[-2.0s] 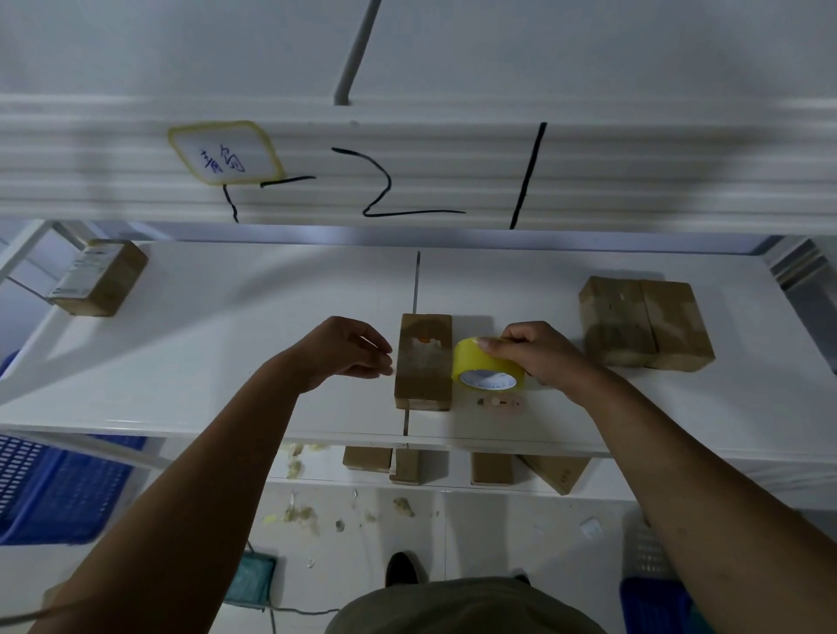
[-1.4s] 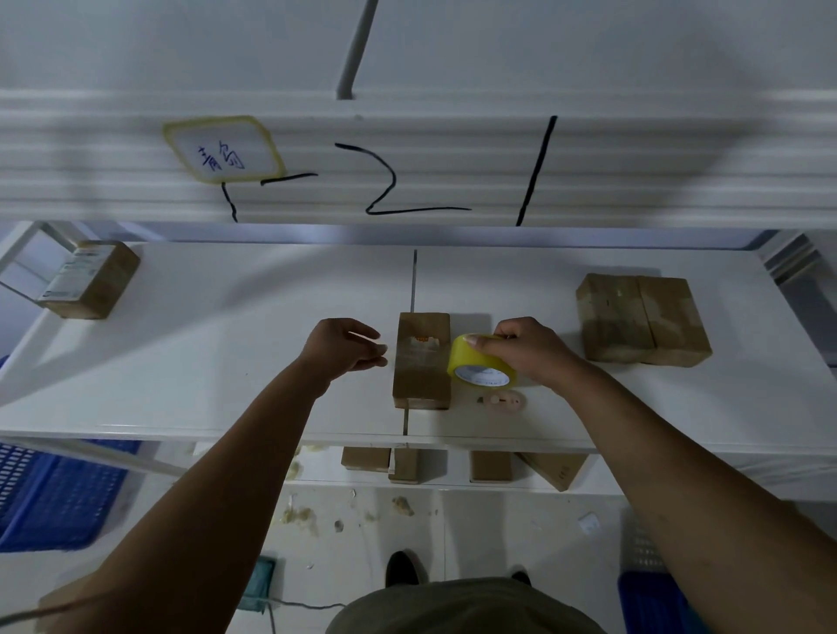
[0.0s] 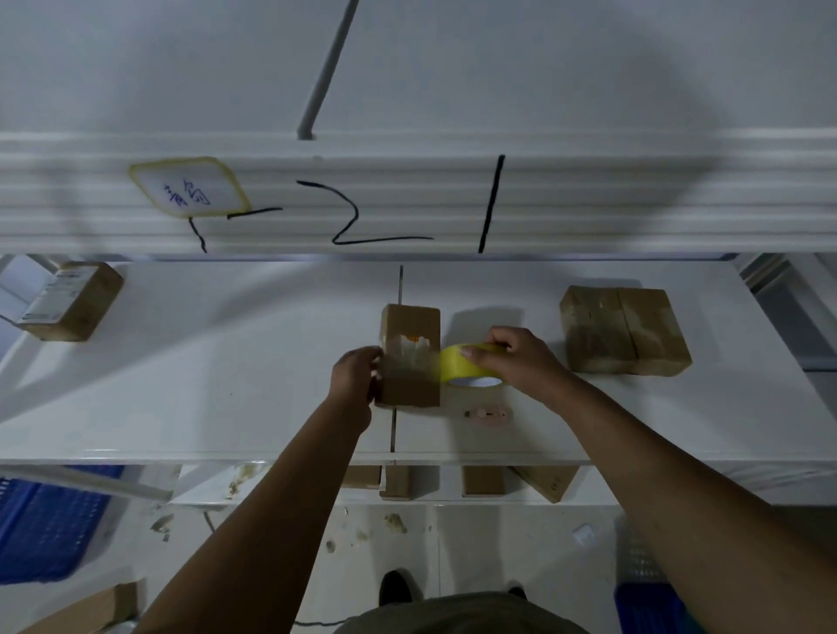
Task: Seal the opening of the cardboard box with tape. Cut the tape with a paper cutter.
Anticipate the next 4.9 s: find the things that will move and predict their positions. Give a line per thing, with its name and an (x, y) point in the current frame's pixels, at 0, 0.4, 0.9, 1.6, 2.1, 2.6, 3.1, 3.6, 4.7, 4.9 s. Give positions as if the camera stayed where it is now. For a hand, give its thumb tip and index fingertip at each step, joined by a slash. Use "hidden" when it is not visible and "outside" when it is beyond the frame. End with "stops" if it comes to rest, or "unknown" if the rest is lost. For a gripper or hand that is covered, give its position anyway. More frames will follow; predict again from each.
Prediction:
cardboard box with red and yellow label: (411, 356) (408, 343) (412, 348) (425, 339) (416, 361) (417, 353) (428, 342) (428, 336) (398, 352) (412, 361)
yellow tape roll: (472, 366) (476, 347) (482, 359) (476, 361) (476, 366) (499, 391) (478, 375) (497, 373) (542, 377) (539, 378)
left hand: (375, 357)/(388, 357) (347, 320)/(386, 344) (371, 336)/(396, 354) (390, 319)/(412, 335) (409, 348)/(414, 360) (391, 349)/(419, 348) (439, 347)/(426, 345) (395, 329)/(431, 330) (388, 352)/(397, 356) (400, 349)/(405, 369)
right hand: (462, 349)/(498, 362) (470, 325)/(501, 343) (485, 336)/(518, 366) (453, 342)/(490, 372) (485, 346)/(520, 370) (468, 363)/(490, 378) (458, 332)/(487, 367) (473, 345)/(512, 374) (486, 358)/(538, 362) (494, 365)/(525, 354)

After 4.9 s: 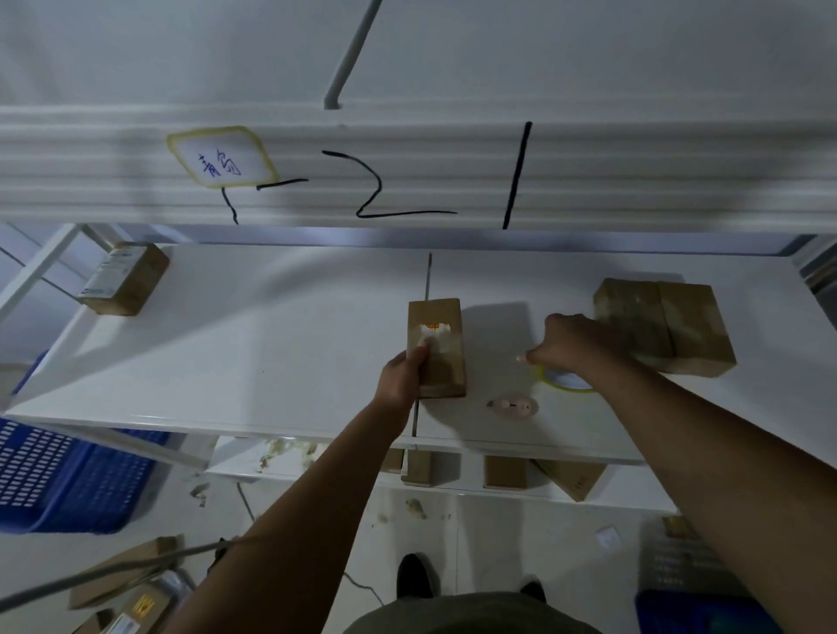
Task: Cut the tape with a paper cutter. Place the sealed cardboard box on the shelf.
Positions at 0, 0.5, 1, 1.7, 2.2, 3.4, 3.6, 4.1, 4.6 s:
cardboard box with red and yellow label: (437, 348) (453, 357) (451, 360) (451, 360) (451, 360) (448, 342) (446, 344) (424, 352) (419, 350)
yellow tape roll: (566, 371) (585, 349) (562, 358) stops
small pink paper cutter: (514, 407) (514, 407) (511, 393) (507, 376) (493, 389) (497, 400) stops
left hand: (425, 335)/(430, 356) (447, 344)/(429, 350) (442, 355)/(429, 353) (440, 356)/(424, 355) (439, 356)/(426, 355) (434, 335)/(430, 334) (425, 332)/(422, 334) (403, 334)/(415, 345) (401, 337)/(431, 343)
right hand: (520, 356)/(553, 347) (525, 367)/(539, 348) (505, 390)/(520, 379) (504, 380)/(514, 376) (496, 389)/(500, 387) (473, 331)/(484, 363) (441, 345)/(455, 360) (422, 350)/(459, 380) (429, 352)/(444, 367)

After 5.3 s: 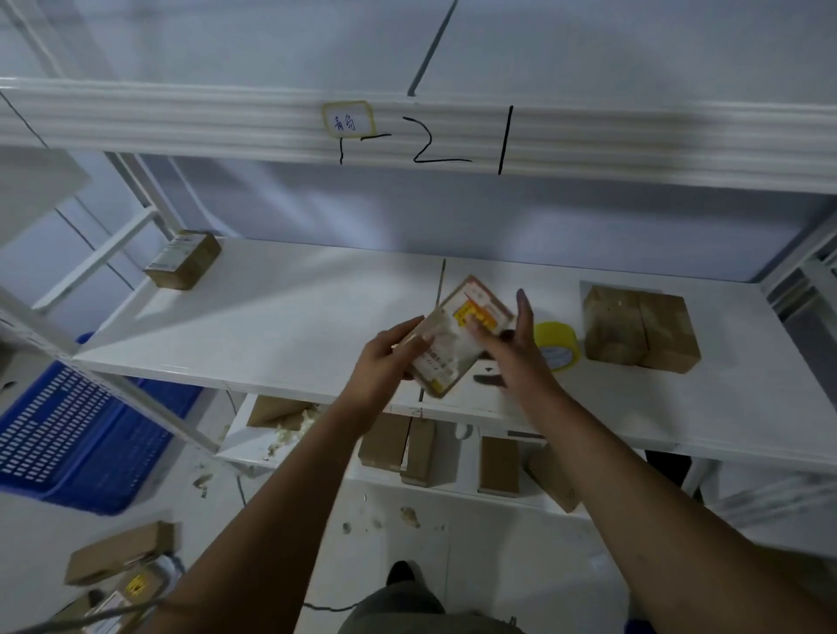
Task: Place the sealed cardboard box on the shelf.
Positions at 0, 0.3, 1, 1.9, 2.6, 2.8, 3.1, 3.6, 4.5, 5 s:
cardboard box with red and yellow label: (456, 336) (428, 338) (283, 309) (218, 286) (198, 267) (199, 268) (220, 272) (225, 266) stops
left hand: (426, 337)/(434, 324) (402, 269)/(395, 271) (235, 323)/(247, 306) (184, 302)/(172, 290) (152, 275)/(166, 274) (154, 277)/(167, 277) (177, 293)/(185, 295) (186, 282)/(183, 282) (221, 276)/(227, 275) (305, 311)/(315, 309)
right hand: (467, 324)/(508, 292) (462, 352)/(462, 311) (279, 346)/(301, 294) (207, 298)/(228, 272) (183, 274)/(199, 263) (188, 284)/(197, 268) (209, 289)/(220, 277) (213, 280)/(238, 275) (232, 266)/(235, 267) (332, 319)/(334, 306)

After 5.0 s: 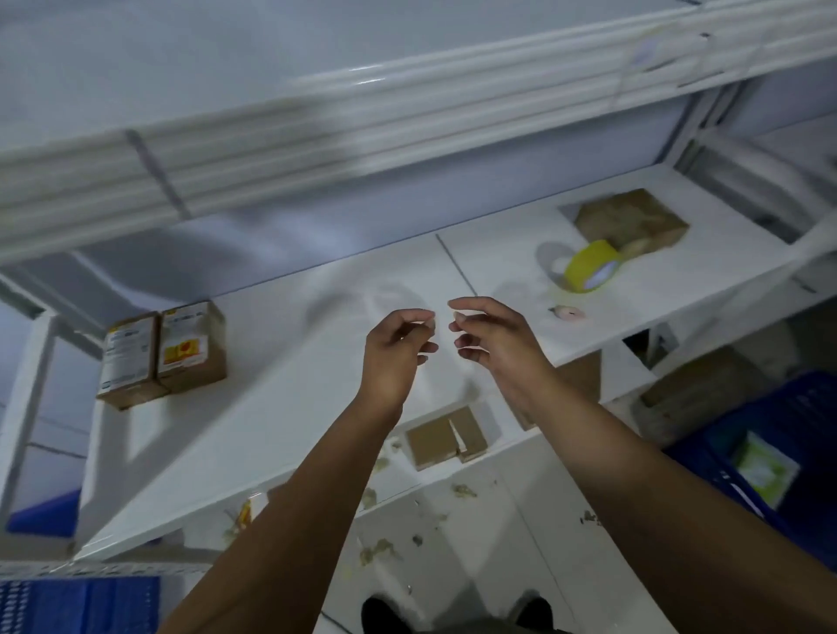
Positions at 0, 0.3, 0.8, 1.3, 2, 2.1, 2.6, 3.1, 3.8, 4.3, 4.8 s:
brown cardboard box: (615, 229) (615, 229) (615, 229) (615, 229) (615, 229) (609, 228) (611, 231) (634, 216) (582, 247) (546, 268) (527, 290)
left hand: (424, 329)/(432, 322) (556, 319)/(559, 313) (644, 298)/(653, 291) (665, 244)/(669, 240) (643, 254)/(634, 224) (645, 261)/(636, 231) (651, 258)/(636, 238) (659, 245)/(656, 224) (599, 228)/(580, 238) (548, 253)/(541, 262) (541, 299)/(522, 296)
right hand: (460, 322)/(450, 309) (577, 320)/(567, 308) (658, 300)/(648, 290) (682, 250)/(675, 241) (662, 236)/(649, 222) (662, 236)/(650, 221) (661, 230)/(652, 212) (676, 223)/(677, 197) (621, 239)/(604, 221) (574, 271)/(559, 245) (533, 294)/(527, 291)

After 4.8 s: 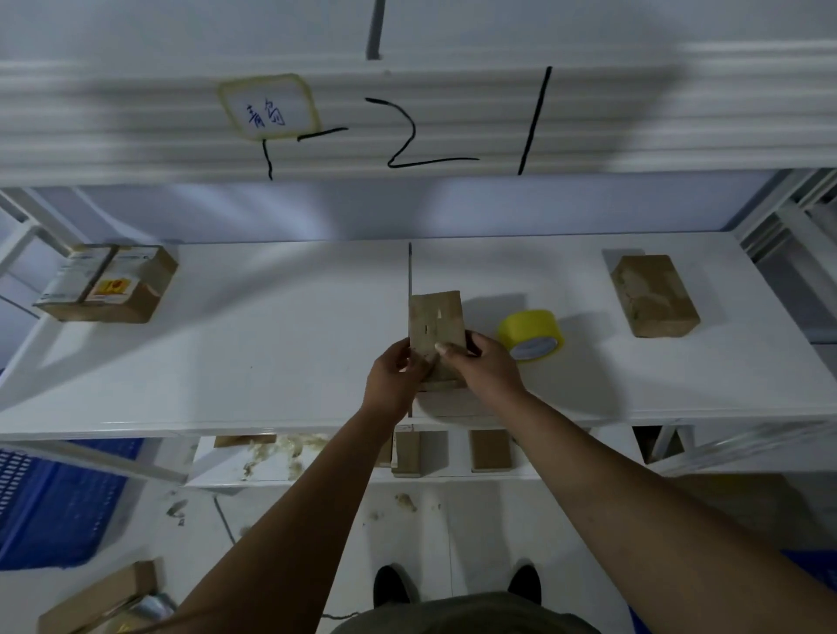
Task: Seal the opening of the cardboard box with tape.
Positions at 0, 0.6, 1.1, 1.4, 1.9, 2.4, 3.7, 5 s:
yellow tape roll: (531, 336) (531, 336) (525, 337) (523, 336) (533, 344) (553, 333) (513, 325) (515, 351)
left hand: (438, 353)/(431, 341) (436, 359)/(427, 350) (490, 335)/(499, 322) (501, 360)/(488, 338) (503, 341)/(506, 333) (500, 333)/(503, 337) (401, 321)/(403, 314) (409, 348)/(389, 337)
right hand: (439, 344)/(446, 337) (452, 347)/(461, 336) (525, 314)/(535, 300) (518, 334)/(538, 318) (537, 351)/(555, 328) (553, 340)/(566, 318) (490, 303)/(536, 309) (481, 320)/(514, 333)

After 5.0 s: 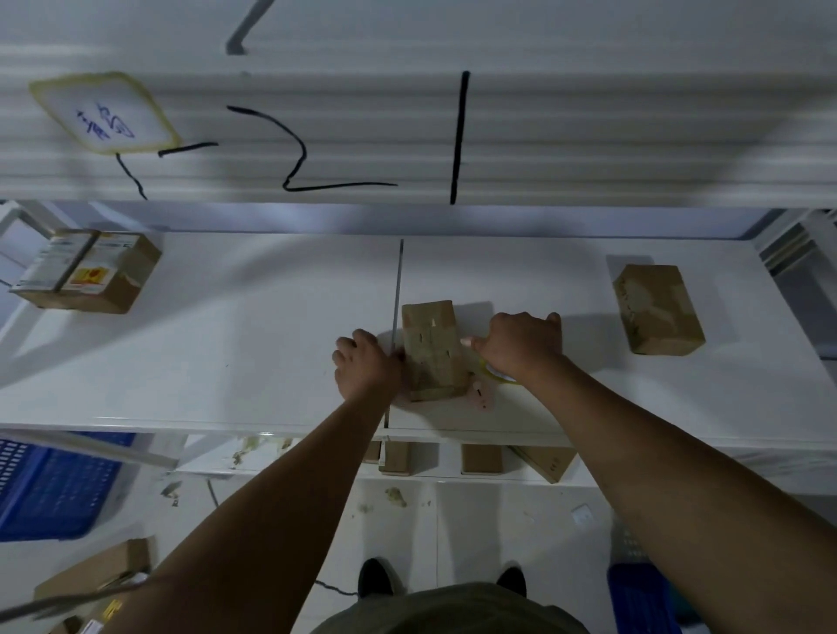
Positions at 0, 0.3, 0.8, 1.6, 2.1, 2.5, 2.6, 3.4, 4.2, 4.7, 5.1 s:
yellow tape roll: (501, 365) (501, 362) (489, 324) (534, 354) (564, 343) (544, 345) stops
small pink paper cutter: (479, 393) (479, 393) (479, 393) (479, 393) (479, 393) (474, 379) (473, 375) (464, 344) hidden hidden hidden
brown cardboard box: (433, 349) (436, 334) (417, 308) (414, 336) stops
left hand: (391, 354)/(372, 341) (406, 320)/(409, 328) (393, 306)/(414, 309) (393, 323)/(391, 331) (399, 332)/(387, 335) (398, 333)/(390, 338) (399, 333)/(390, 337) (405, 342)/(395, 338) (394, 340)/(398, 339) (395, 337)/(413, 334) (396, 331)/(407, 340)
right hand: (466, 330)/(501, 345) (473, 329)/(503, 341) (513, 289)/(500, 323) (513, 342)/(530, 333) (503, 350)/(516, 336) (467, 373)/(483, 380) (467, 374)/(487, 380) (458, 340)/(470, 353) (448, 350)/(466, 369) (447, 343)/(456, 371) (445, 338)/(431, 353)

